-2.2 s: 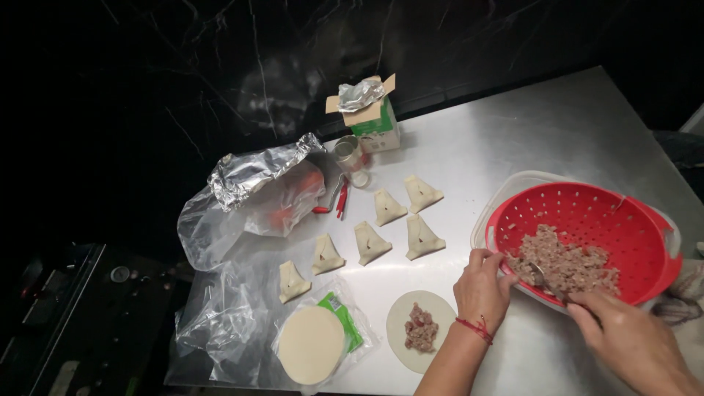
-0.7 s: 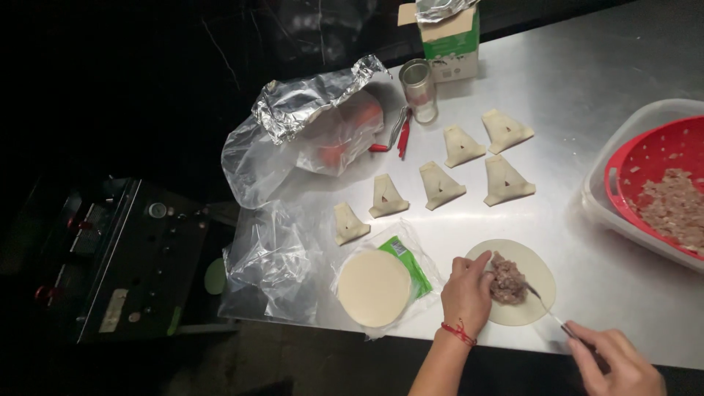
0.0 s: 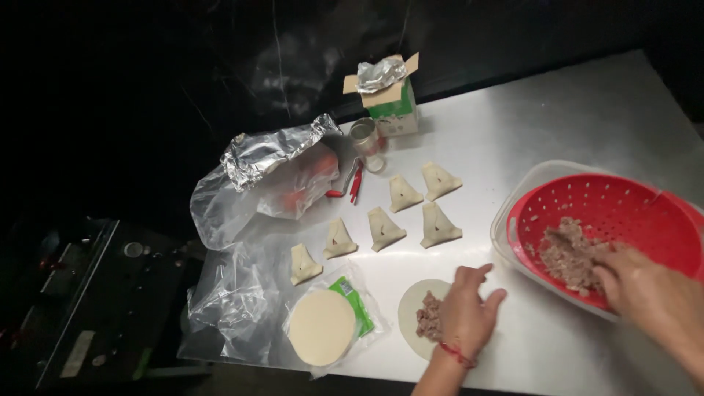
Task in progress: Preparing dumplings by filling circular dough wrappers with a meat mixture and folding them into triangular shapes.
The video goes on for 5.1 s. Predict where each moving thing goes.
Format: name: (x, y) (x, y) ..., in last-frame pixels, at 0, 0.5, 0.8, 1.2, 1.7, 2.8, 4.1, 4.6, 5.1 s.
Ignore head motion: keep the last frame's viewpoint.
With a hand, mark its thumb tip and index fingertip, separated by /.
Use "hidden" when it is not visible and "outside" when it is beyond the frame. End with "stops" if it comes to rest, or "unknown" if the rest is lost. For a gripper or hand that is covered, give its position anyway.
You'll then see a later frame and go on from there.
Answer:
metal spoon with dark handle: (581, 253) (591, 280) (581, 287) (569, 273) (446, 323) (585, 259) stops
round dough wrapper / dumpling: (427, 318) (427, 318) (427, 318) (427, 318) (427, 318) (427, 318) (435, 319) (441, 324) (435, 321)
left hand: (501, 293)/(488, 267) (546, 287)/(530, 258) (549, 288)/(542, 264) (476, 269)/(461, 238) (418, 324)/(416, 312) (397, 308)/(393, 303) (428, 307)/(420, 307) (440, 315)/(436, 310) (425, 282)/(426, 280)
right hand: (601, 273)/(602, 258) (618, 297)/(618, 284) (608, 303)/(608, 291) (614, 289)/(603, 286) (468, 348)/(458, 327) (502, 313)/(506, 302) (441, 317)/(447, 309) (426, 283)/(446, 281) (437, 284)/(436, 278)

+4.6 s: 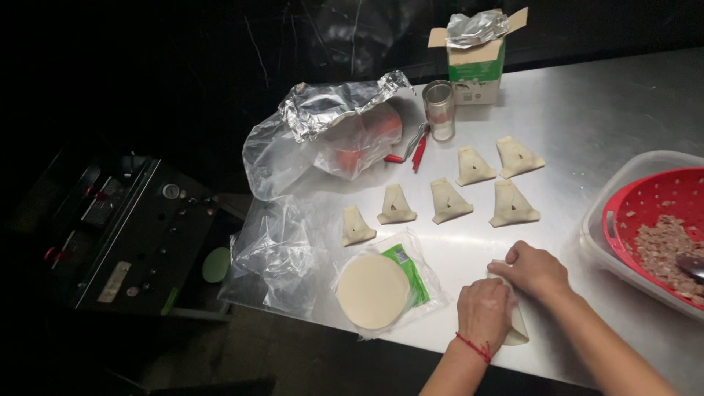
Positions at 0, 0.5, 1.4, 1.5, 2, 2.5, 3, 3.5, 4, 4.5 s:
round dough wrapper / dumpling: (509, 309) (501, 306) (497, 302) (497, 301) (500, 295) (500, 294) (509, 302) (475, 246) (474, 233) (474, 233)
left hand: (512, 299)/(508, 294) (492, 264)/(493, 262) (480, 324)/(474, 297) (481, 327)/(476, 301) (483, 314)/(485, 311) (481, 311)/(466, 290) (510, 302)/(502, 286) (478, 236)/(471, 228) (398, 239)/(385, 224) (348, 274)/(346, 277)
right hand: (491, 265)/(511, 267) (507, 267)/(505, 262) (487, 337)/(491, 328) (488, 333)/(494, 325) (524, 316)/(532, 314) (528, 318)/(542, 308) (537, 317)/(536, 309) (569, 323)/(568, 320) (559, 318)/(558, 316) (422, 294)/(422, 292)

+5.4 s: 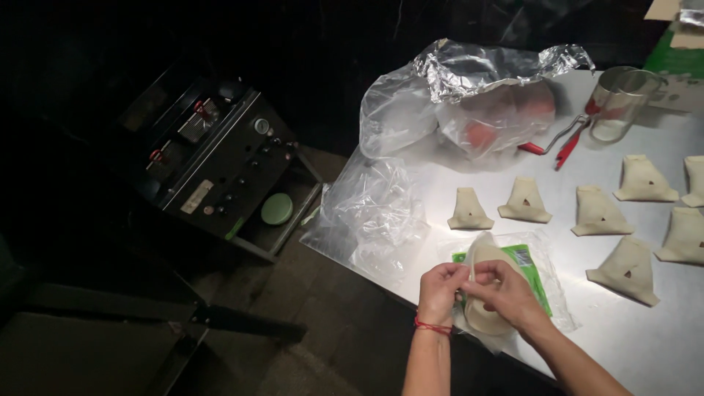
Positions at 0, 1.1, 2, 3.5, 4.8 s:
round dough wrapper / dumpling: (487, 270) outside outside stops
left hand: (465, 268)/(467, 269) (427, 231)/(411, 200) outside outside (659, 380)/(650, 362)
right hand: (468, 284)/(477, 270) outside/(685, 382) outside outside outside

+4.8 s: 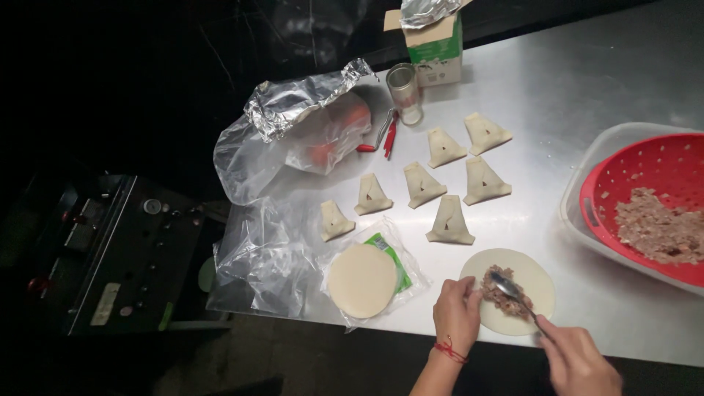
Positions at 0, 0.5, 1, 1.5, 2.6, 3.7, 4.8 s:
metal spoon with dark handle: (525, 305) (539, 310) (555, 313) (695, 248) (666, 268) (533, 305) (683, 247)
left hand: (479, 292)/(473, 281) (489, 296)/(471, 279) (519, 320)/(472, 283) (494, 295)/(482, 290) (643, 277)/(632, 239) (481, 303)/(485, 279) (463, 280)/(454, 274)
right hand: (544, 341)/(542, 318) (571, 345)/(567, 325) (586, 342)/(584, 323) outside (702, 284)/(688, 275) (558, 338)/(553, 318) (533, 276)/(544, 265)

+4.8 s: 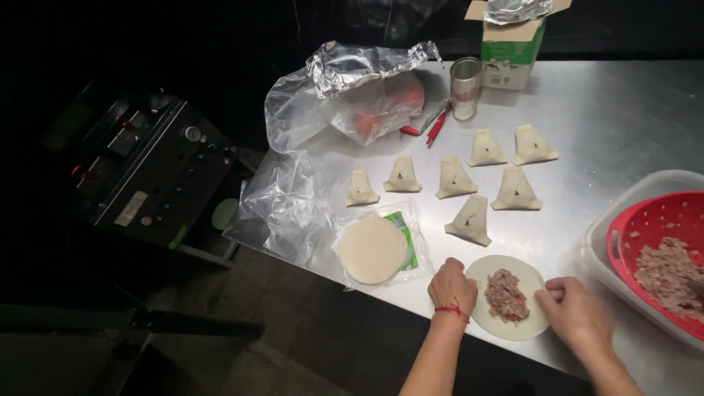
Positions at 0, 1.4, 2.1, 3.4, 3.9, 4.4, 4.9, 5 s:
round dough wrapper / dumpling: (507, 297) (509, 306) (507, 311) (513, 300) (510, 305) (526, 304) (526, 283) (539, 274)
left hand: (470, 280)/(463, 272) (504, 299)/(509, 293) (495, 270)/(500, 270) (497, 323)/(500, 318) (491, 320)/(476, 301) (531, 301)/(512, 287) (526, 268)/(523, 259) (542, 260)/(537, 252)
right hand: (541, 295)/(555, 287) (500, 264)/(514, 267) (517, 274)/(512, 271) (532, 331)/(538, 325) (536, 328)/(551, 320) (546, 319)/(547, 309) (685, 328)/(641, 317) (703, 329)/(665, 319)

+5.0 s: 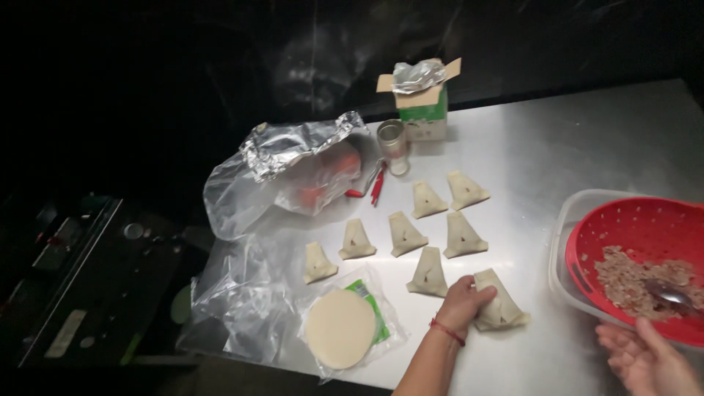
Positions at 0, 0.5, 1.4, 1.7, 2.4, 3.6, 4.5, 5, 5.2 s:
metal spoon with dark handle: (676, 299) (676, 299) hidden hidden hidden outside (696, 311) (686, 302) (620, 327)
round dough wrapper / dumpling: (496, 303) (524, 248) (514, 239) stops
round dough wrapper: hidden hidden (329, 320) (310, 307) hidden (518, 344) stops
stack of round dough wrappers: (340, 328) (340, 328) (344, 318) (349, 322) (340, 313) stops
red colander of meat filling: (642, 270) (642, 270) hidden hidden hidden (685, 268) (676, 260) (660, 261) (660, 261)
left hand: (494, 288)/(490, 280) (520, 230)/(489, 205) (326, 308)/(324, 308) (338, 302)/(339, 299) (291, 298)/(291, 299) (606, 297)/(577, 253) (613, 294)/(574, 249) (581, 291)/(550, 252) (479, 283)/(459, 263)
right hand: (645, 322)/(614, 319) (634, 317)/(599, 319) (383, 331)/(385, 332) (342, 316)/(348, 294) unknown

